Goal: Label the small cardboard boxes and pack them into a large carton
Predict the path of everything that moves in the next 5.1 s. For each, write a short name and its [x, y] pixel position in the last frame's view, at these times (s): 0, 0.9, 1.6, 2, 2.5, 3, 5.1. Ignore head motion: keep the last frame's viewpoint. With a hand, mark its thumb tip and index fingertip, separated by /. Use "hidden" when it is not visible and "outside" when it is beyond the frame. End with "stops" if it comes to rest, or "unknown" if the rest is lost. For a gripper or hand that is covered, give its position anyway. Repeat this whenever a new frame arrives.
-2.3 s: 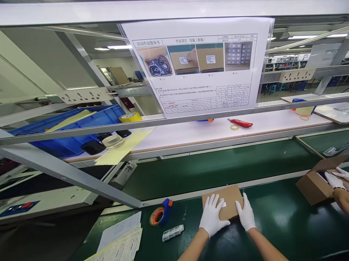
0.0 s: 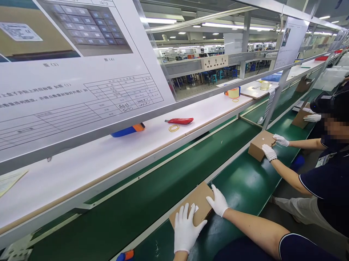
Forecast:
small brown cardboard box: [262, 146] [262, 146] [262, 146] [262, 146] [262, 146] [262, 146] [202, 246]
left hand: [203, 219]/[194, 205] [202, 219]/[194, 205] [203, 219]/[194, 205] [203, 219]/[194, 205] [203, 219]/[194, 205] [198, 221]/[190, 206] outside/[185, 249]
right hand: [208, 198]/[212, 185] [208, 198]/[212, 185] [209, 198]/[212, 185] [208, 198]/[212, 185] [209, 197]/[211, 184] [215, 179]/[214, 169] [216, 220]/[217, 220]

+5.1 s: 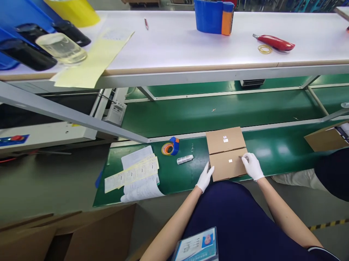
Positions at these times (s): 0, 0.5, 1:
right hand: [244, 158]/[243, 158] [234, 163]/[234, 166] [235, 164]/[233, 166]

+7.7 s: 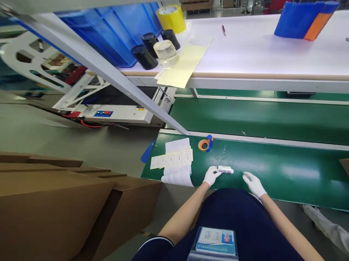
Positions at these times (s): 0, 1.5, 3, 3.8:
left hand: [221, 172]/[219, 173] [226, 171]/[228, 170] stops
right hand: [244, 177]/[243, 173] [230, 171]/[228, 171] [231, 172]/[230, 164] [232, 170]/[231, 162]

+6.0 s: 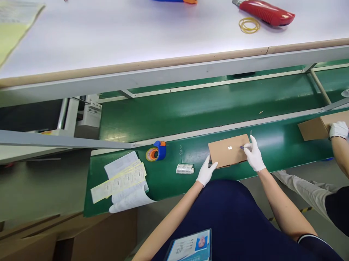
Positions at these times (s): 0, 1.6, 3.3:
small brown cardboard box: [230, 151] [227, 152] [209, 142]
small white label sticker: [242, 147] [226, 152] [226, 152]
small white label sticker: hidden [245, 134] [227, 122]
left hand: [216, 163]/[210, 153] [217, 163]/[209, 153] [201, 139]/[200, 131]
right hand: [245, 148]/[250, 136] [237, 148]/[245, 135] [221, 133]/[228, 123]

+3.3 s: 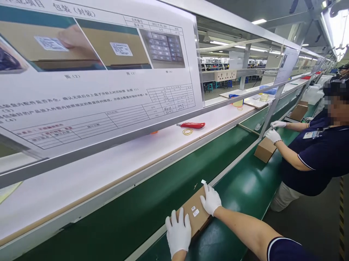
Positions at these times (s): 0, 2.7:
small white label sticker: [203, 182] [237, 180]
right hand: [203, 196]/[204, 183] [241, 192]/[239, 180]

